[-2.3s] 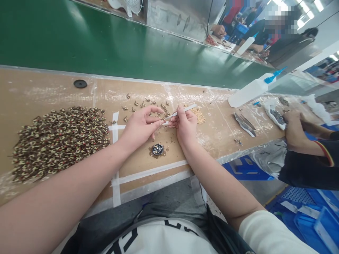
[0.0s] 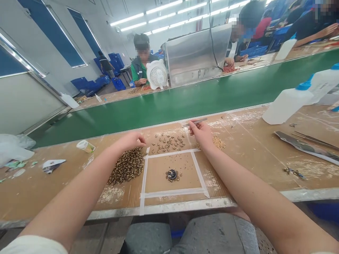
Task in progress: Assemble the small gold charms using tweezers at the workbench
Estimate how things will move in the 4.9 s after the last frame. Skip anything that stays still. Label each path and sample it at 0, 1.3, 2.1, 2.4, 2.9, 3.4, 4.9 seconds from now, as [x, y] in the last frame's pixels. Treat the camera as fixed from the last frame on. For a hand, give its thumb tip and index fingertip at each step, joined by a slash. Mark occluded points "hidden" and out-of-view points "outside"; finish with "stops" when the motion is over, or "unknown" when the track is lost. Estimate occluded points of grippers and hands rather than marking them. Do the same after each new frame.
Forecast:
metal tweezers: [194, 123] [198, 128] [182, 141] [188, 132] stops
small gold charm: hidden [171, 140] [175, 142] [175, 142] [175, 140] [174, 141] [178, 142]
left hand: [147, 146]/[145, 145] [171, 141]/[171, 140] [174, 140]/[176, 148] [175, 140]/[176, 148] [176, 140]/[176, 146] [173, 138]/[173, 143] [177, 143]/[177, 142]
right hand: [189, 121]/[190, 123] [192, 126]/[200, 133] [178, 143]/[176, 143] [182, 131]/[182, 137] [182, 130]/[181, 136] [184, 129]/[183, 137] [186, 122]/[187, 133]

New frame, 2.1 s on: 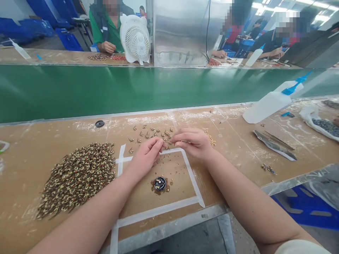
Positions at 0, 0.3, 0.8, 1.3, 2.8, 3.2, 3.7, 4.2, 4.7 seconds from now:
metal tweezers: [179, 142] [187, 130] [188, 129] [189, 131] [186, 128] [172, 153] [167, 163] [167, 160] [183, 128]
left hand: [163, 139]/[164, 149] [165, 139]/[165, 149] [168, 139]/[166, 146] [162, 136]/[161, 142] [166, 142]/[165, 140] [167, 142]/[163, 140] stops
right hand: [174, 145]/[170, 145] [181, 128]/[176, 135] [184, 127]/[176, 134] [187, 126]/[180, 136] [187, 115]/[184, 129] [164, 154]/[167, 162] [157, 178]/[168, 178] [159, 166]/[167, 171] [181, 120]/[178, 130]

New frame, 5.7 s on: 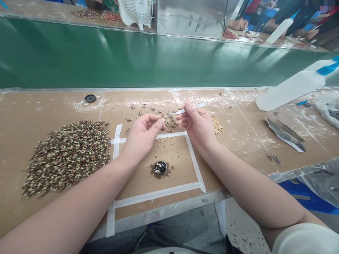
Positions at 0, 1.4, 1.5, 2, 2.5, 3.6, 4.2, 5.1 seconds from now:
metal tweezers: [188, 109] [189, 110] [191, 109] [189, 108] [187, 108] [186, 109] [185, 109] [194, 111]
small gold charm: [165, 119] [164, 119] [165, 119] [159, 112] [159, 113] [159, 115] [159, 114] [166, 121]
left hand: [165, 120]/[163, 123] [165, 121]/[162, 123] [166, 121]/[163, 122] [157, 112]/[160, 116] [157, 113]/[162, 118] [158, 115]/[163, 121] [157, 115]/[163, 121] [171, 118]/[168, 127]
right hand: [185, 99]/[179, 111] [187, 99]/[178, 114] [188, 98]/[179, 113] [181, 101]/[181, 112] [179, 103]/[180, 114] [177, 107]/[177, 114] [175, 107]/[176, 113] [187, 108]/[180, 117]

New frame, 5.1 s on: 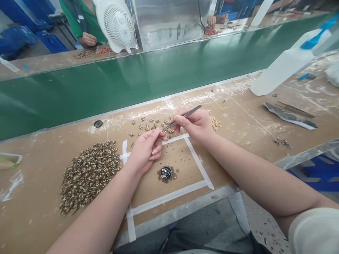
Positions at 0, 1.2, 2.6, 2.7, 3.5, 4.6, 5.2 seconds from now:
metal tweezers: [182, 118] [181, 120] [170, 153] [169, 154] [176, 121] [171, 156] [178, 124]
small gold charm: [161, 131] [161, 132] [153, 137] [154, 138] [158, 137] [164, 138] [165, 137]
left hand: [164, 128]/[165, 136] [161, 127]/[167, 137] [150, 139]/[153, 137] [154, 140]/[155, 137] [158, 137]/[155, 133] [165, 139]/[163, 135] [166, 137]/[164, 137]
right hand: [173, 118]/[171, 125] [173, 119]/[172, 129] [163, 169]/[176, 168] [163, 169]/[176, 168] [175, 110]/[175, 121] [162, 166]/[173, 170] [174, 115]/[174, 129]

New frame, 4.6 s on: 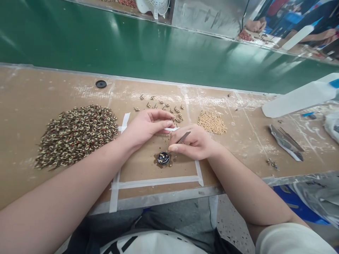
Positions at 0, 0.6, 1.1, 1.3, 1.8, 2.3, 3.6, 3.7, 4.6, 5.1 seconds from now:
metal tweezers: [179, 142] [198, 111] [194, 108] [194, 108] [194, 108] [194, 107] [207, 106] [206, 106] [207, 104] [202, 108]
left hand: [176, 123]/[172, 119] [177, 122]/[173, 121] [181, 125]/[174, 123] [178, 125]/[173, 122] [177, 125]/[172, 119] [176, 126]/[171, 119] [169, 123]/[167, 121] [170, 123]/[168, 119] stops
right hand: [167, 149]/[174, 156] [200, 100]/[190, 116] [194, 93]/[190, 110] [194, 94]/[189, 111] [191, 97]/[188, 112] [192, 96]/[186, 113] [202, 100]/[190, 114] [200, 100]/[189, 114] [202, 99]/[206, 112] [196, 105]/[206, 116]

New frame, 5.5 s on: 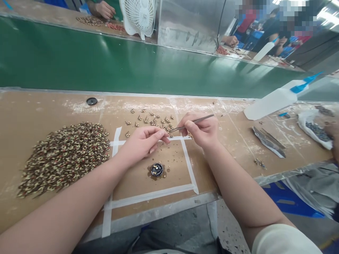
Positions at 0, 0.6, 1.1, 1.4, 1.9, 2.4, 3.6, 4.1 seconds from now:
metal tweezers: [191, 123] [191, 121] [191, 121] [192, 121] [198, 126] [197, 129] [183, 127] [177, 135]
left hand: [169, 131]/[169, 139] [169, 131]/[166, 137] [171, 135]/[166, 141] [171, 135]/[164, 140] [166, 129]/[159, 133] [165, 131]/[158, 134] [103, 130]/[100, 131] [107, 135]/[104, 137]
right hand: [184, 121]/[180, 131] [186, 119]/[179, 127] [188, 117]/[180, 127] [189, 117]/[180, 126] [194, 127]/[181, 128] [193, 130]/[177, 132] [180, 119]/[174, 132] [169, 136]/[168, 144]

